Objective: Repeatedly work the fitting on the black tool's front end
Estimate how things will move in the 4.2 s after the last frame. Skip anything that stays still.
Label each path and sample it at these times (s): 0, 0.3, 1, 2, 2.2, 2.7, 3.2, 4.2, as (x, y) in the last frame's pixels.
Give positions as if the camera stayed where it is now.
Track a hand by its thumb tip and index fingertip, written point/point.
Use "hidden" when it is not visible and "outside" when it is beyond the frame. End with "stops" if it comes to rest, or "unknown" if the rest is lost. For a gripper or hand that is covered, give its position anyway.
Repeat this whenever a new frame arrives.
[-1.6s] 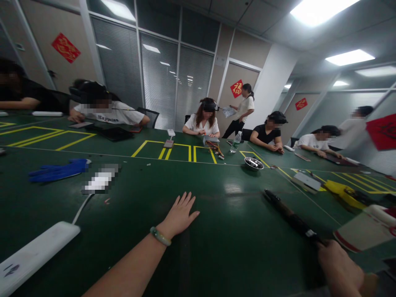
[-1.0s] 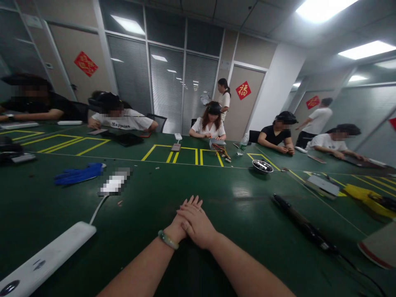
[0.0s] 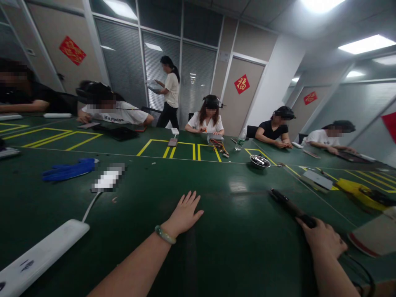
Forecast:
black corded electric screwdriver: (294, 210) (293, 209) hidden (185, 206) (184, 205) (190, 205) (183, 206) (180, 206)
left hand: (204, 212)/(202, 197) (204, 212)/(202, 197) (204, 212)/(202, 197) (208, 206)/(209, 189) (208, 208)/(209, 191) (215, 212)/(219, 203) (205, 213)/(209, 207) (205, 210)/(205, 207)

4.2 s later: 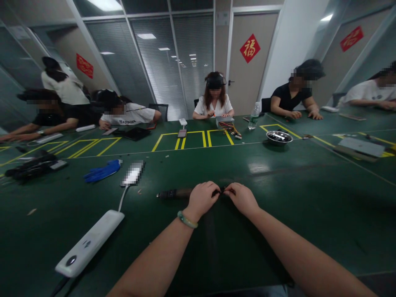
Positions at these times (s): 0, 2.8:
black corded electric screwdriver: (191, 193) (321, 186)
left hand: (219, 194)/(219, 191) (218, 196)/(215, 181)

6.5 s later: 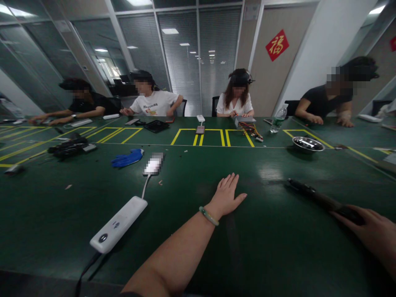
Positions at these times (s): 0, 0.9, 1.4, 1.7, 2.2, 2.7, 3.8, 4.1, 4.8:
black corded electric screwdriver: (325, 202) (214, 191) (217, 193) (219, 195) (223, 192) stops
left hand: (246, 195)/(240, 176) (247, 192)/(250, 179) (245, 200)/(248, 188) (245, 199)/(247, 190) (244, 196)/(246, 193) stops
right hand: (337, 217)/(344, 209) (247, 201)/(245, 192) (273, 205)/(265, 200) (260, 185)/(257, 185) (256, 193)/(255, 192) (252, 196)/(251, 195) stops

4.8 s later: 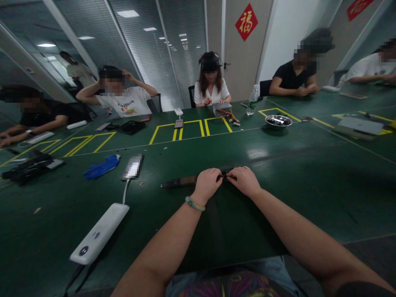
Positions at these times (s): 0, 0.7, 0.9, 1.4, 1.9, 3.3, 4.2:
black corded electric screwdriver: (193, 180) (193, 179) (194, 179) (192, 180) (191, 180) (308, 165) (309, 165)
left hand: (221, 178)/(221, 177) (221, 178)/(221, 176) (221, 178)/(221, 175) (221, 177)/(220, 173) (221, 178)/(221, 170) (220, 183)/(217, 170) (220, 190)/(225, 174)
right hand: (229, 177)/(228, 177) (227, 176)/(226, 176) (227, 176)/(226, 176) (226, 175)/(225, 175) (225, 173)/(222, 173) (296, 168)/(304, 162) (205, 190)/(198, 182)

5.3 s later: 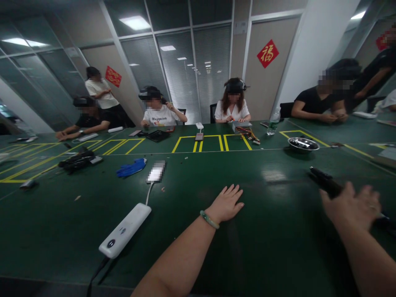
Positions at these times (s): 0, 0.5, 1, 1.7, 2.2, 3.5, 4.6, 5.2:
black corded electric screwdriver: (346, 196) (336, 192) (328, 189) (220, 195) stops

